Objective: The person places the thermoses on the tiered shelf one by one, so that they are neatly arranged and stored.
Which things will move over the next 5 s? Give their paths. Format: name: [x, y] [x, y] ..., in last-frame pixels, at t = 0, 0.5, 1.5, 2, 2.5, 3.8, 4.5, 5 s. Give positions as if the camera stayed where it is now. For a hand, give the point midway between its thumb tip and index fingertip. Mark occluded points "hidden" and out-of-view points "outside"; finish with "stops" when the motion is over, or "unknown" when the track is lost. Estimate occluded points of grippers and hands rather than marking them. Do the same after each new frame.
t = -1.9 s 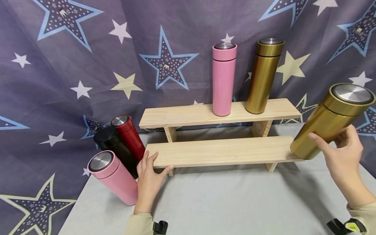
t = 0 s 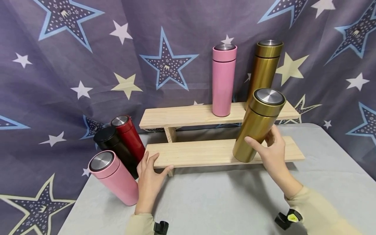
gold thermos: [258, 125] [243, 121] [213, 117] [201, 106] [197, 94] [189, 83] [185, 83] [185, 83]
right hand: [248, 129] [233, 125] [206, 121] [195, 109] [191, 98] [182, 86] [179, 85] [182, 84]

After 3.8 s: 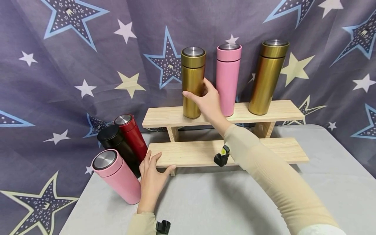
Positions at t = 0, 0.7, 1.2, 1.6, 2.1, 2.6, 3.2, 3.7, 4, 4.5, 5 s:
right hand: [186, 85] [183, 85] [186, 84] [188, 86] [194, 96] [208, 111] [233, 136] [251, 146] [264, 146] [286, 145] [302, 149]

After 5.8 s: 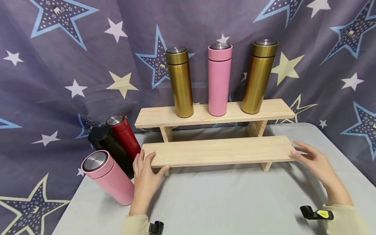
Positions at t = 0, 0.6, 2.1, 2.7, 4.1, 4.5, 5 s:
pink thermos: [109, 178] [109, 178] [109, 178] [111, 178] [110, 176] [124, 171] [159, 157]
left hand: [158, 160] [157, 160] [101, 198] [106, 185] [112, 176] [126, 170] [158, 159]

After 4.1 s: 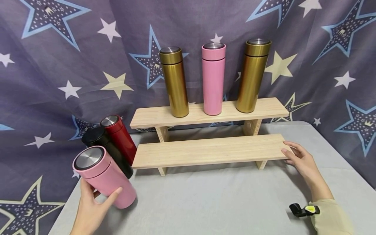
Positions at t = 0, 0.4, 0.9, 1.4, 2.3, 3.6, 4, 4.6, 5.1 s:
pink thermos: [105, 178] [118, 171] [153, 158] [182, 148] [215, 133] [250, 123] [259, 122] [261, 120] [260, 119]
left hand: [106, 177] [121, 171] [153, 159] [180, 151] [213, 137] [245, 125] [253, 125] [255, 122] [254, 119]

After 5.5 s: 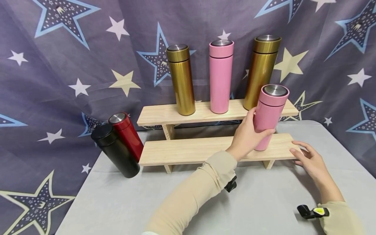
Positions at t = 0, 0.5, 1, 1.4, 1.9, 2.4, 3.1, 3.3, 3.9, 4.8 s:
left hand: [261, 117] [258, 118] [245, 127] [231, 136] [205, 148] [180, 157] [150, 166] [142, 168] [122, 170] [108, 163]

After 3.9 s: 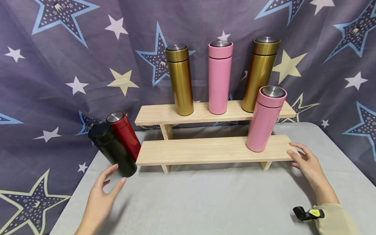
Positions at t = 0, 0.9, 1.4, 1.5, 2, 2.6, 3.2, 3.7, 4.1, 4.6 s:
black thermos: [112, 150] [112, 150] [112, 150] [112, 150] [113, 149] [112, 149] [103, 150] [89, 151] [90, 150] [102, 145]
left hand: [119, 170] [105, 162] [109, 156] [111, 155] [117, 153] [117, 155] [110, 155] [101, 156] [103, 156] [116, 151]

